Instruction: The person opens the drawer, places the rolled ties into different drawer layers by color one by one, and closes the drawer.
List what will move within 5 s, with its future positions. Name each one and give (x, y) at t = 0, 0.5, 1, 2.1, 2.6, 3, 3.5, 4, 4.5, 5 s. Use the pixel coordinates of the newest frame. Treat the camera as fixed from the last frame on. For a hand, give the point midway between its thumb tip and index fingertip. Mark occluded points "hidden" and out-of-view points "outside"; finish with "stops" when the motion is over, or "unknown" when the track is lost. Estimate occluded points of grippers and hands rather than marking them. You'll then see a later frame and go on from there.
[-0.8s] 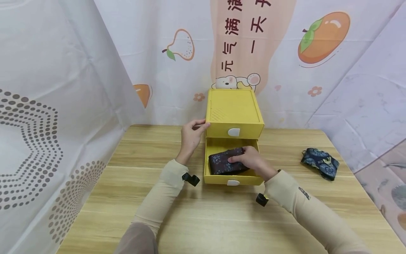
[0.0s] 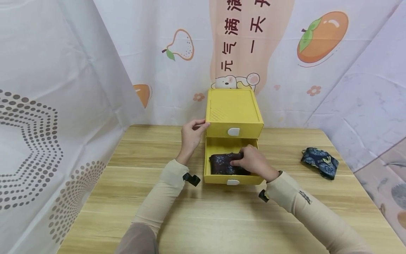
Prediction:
right hand: (235, 165) (237, 154) (249, 148) (264, 160) (269, 164) (268, 173) (253, 190) (239, 192) (230, 191) (227, 188)

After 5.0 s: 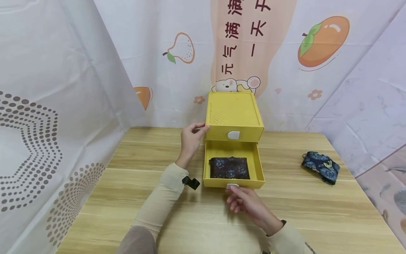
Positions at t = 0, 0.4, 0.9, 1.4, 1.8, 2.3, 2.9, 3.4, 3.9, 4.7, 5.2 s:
dark brown floral folded tie: (229, 168) (229, 168) (229, 166) (229, 160) (229, 155) (229, 151) (229, 149) (229, 147) (229, 145) hidden hidden
yellow drawer with white handle: (233, 171) (233, 171) (233, 169) (233, 165) (233, 161) (232, 159) (232, 158) (232, 156) (232, 154) (231, 151) (232, 149)
right hand: (227, 192) (227, 191) (227, 189) (227, 182) (228, 176) (227, 172) (227, 170) (227, 166) (226, 162) (226, 155) (226, 152)

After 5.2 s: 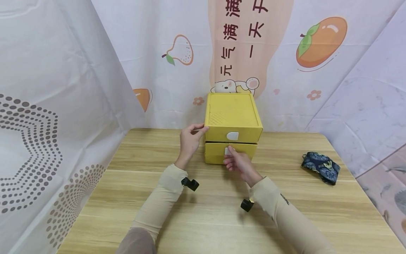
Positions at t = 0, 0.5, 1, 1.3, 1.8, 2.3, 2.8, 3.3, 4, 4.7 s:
right hand: (225, 152) (225, 151) (225, 151) (225, 151) (227, 152) (230, 157) (230, 164) (227, 164) (225, 163) (226, 170)

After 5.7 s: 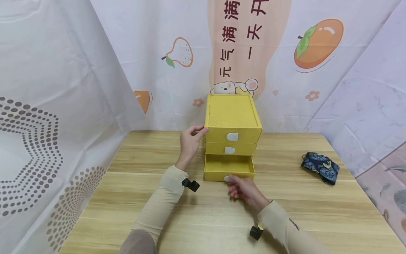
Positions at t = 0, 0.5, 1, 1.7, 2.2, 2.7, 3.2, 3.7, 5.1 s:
right hand: (226, 181) (228, 187) (227, 190) (227, 195) (227, 195) (231, 196) (238, 196) (246, 192) (272, 160)

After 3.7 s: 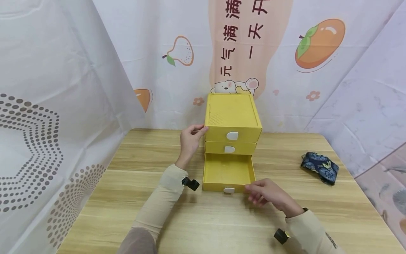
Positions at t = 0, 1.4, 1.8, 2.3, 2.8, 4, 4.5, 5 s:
right hand: (245, 192) (271, 160) (283, 155) (302, 152) (318, 154) (335, 169) (332, 167) (330, 167)

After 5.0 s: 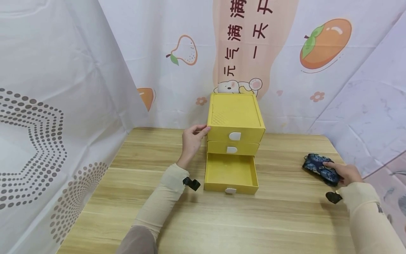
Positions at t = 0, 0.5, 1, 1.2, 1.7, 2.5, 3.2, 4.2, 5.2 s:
navy blue patterned folded tie: (321, 169) (320, 168) (319, 167) (318, 167) (318, 167) (315, 169) (312, 167) (306, 161) (293, 155)
right hand: (333, 169) (333, 167) (334, 165) (333, 165) (329, 166) (325, 164) (322, 159) (316, 151) (301, 146)

